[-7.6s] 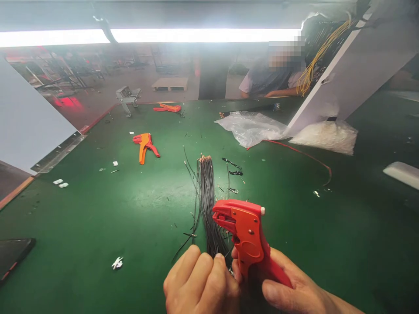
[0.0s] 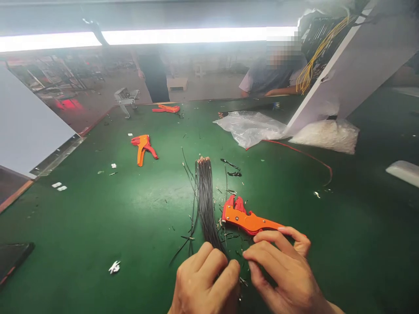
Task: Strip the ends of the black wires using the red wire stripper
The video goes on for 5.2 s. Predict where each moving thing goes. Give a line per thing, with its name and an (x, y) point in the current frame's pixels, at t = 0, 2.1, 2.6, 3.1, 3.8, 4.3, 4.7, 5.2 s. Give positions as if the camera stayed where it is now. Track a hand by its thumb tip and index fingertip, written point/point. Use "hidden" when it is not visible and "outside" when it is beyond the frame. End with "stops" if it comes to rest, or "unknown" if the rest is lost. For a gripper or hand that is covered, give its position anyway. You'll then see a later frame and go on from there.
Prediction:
red and orange wire stripper: (250, 223) (250, 223) (250, 223) (250, 223) (250, 223) (253, 222) (260, 214) (256, 224)
thin black wire: (229, 262) (222, 248) (223, 247) (221, 248) (216, 248) (207, 244) (201, 241) (211, 239)
left hand: (226, 266)/(238, 270) (217, 248)/(219, 257) (217, 247)/(220, 255) (216, 248)/(217, 251) (209, 252)/(214, 251) (200, 252)/(206, 247) (194, 249)/(201, 244) (203, 246)/(213, 250)

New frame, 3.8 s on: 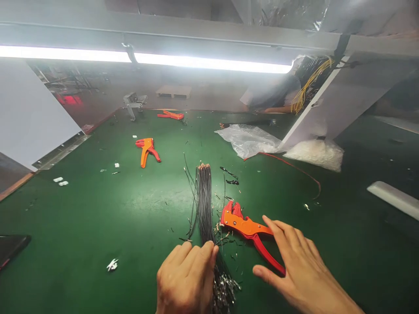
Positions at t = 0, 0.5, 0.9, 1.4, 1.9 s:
red and orange wire stripper: (247, 228) (249, 228) (257, 219) (253, 228) (248, 243)
thin black wire: (216, 246) (209, 241) (204, 238) (213, 237) (220, 248)
left hand: (210, 250)/(215, 248) (202, 249)/(208, 244) (197, 246)/(204, 241) (206, 243)/(214, 246) (214, 250)/(222, 267)
right hand: (256, 259)/(264, 218) (265, 257)/(271, 226) (277, 258)/(262, 256) (272, 287)/(238, 244) (270, 288)/(236, 273)

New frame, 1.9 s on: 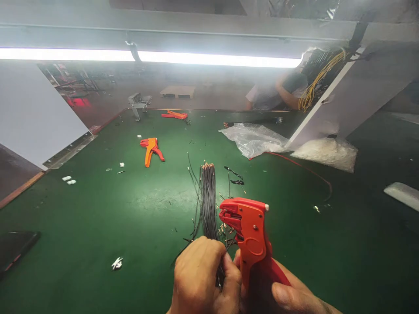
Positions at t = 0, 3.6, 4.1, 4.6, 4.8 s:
red and orange wire stripper: (254, 246) hidden hidden (277, 232) (266, 215)
thin black wire: (225, 250) (215, 238) (217, 239) (215, 233) (218, 234)
left hand: (219, 253)/(227, 271) (214, 241)/(228, 245) (212, 243)/(224, 246) (205, 239)/(215, 235) (209, 243)/(220, 236)

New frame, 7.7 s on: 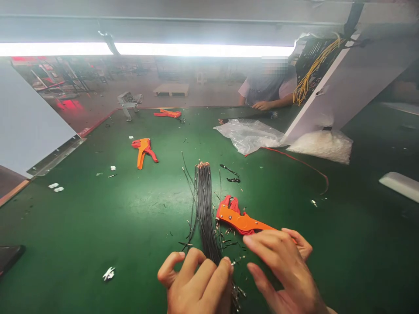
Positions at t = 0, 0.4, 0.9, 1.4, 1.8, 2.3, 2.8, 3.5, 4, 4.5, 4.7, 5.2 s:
red and orange wire stripper: (245, 223) (245, 223) (246, 225) (241, 233) (235, 249) (229, 267) (241, 263) (279, 240) (291, 237) (285, 237) (284, 238) (281, 240)
thin black wire: (230, 263) (224, 257) (217, 253) (213, 249) (216, 254) (222, 260) (225, 261) (224, 252) hidden hidden hidden hidden
thin black wire: (221, 190) (221, 190) (221, 190) (221, 190) (221, 190) (221, 190) (221, 190) (221, 190) (221, 190) (221, 190) (221, 190) (226, 252)
left hand: (219, 258)/(228, 263) (213, 252)/(221, 256) (207, 252)/(216, 255) (202, 248)/(212, 252) (204, 254)/(213, 274) (214, 261)/(218, 294) (217, 263)/(227, 289) (219, 253)/(224, 251) (229, 251)/(230, 250) (224, 253)/(225, 253) (220, 253)/(224, 257) (223, 249)/(229, 261)
right hand: (256, 258)/(245, 245) (247, 249)/(258, 215) (272, 253)/(264, 227) (266, 296)/(240, 283) (261, 303)/(230, 293) outside/(210, 298) (251, 305)/(229, 296) (283, 276)/(255, 252) (291, 271)/(266, 241) (288, 273)/(258, 251) (291, 279)/(261, 253) (286, 277)/(255, 252)

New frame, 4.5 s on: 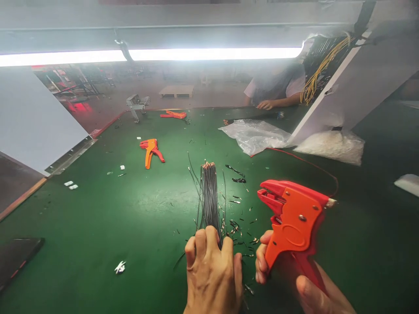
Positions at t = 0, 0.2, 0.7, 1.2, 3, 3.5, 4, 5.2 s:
red and orange wire stripper: (293, 235) (291, 236) (289, 237) (286, 242) hidden (274, 279) (283, 273) hidden
thin black wire: (225, 199) (225, 199) (234, 246) (211, 232) (217, 237) (202, 228) (236, 260) (190, 229)
left hand: (231, 251)/(232, 251) (227, 251)/(231, 255) (231, 246)/(237, 258) (232, 240)/(229, 251) (226, 237)/(220, 248) (210, 228)/(203, 235) (246, 265)/(242, 271) (193, 229)/(199, 225)
right hand: (296, 271)/(265, 250) (299, 277)/(268, 252) (294, 275)/(262, 250) (301, 300)/(252, 256) unknown

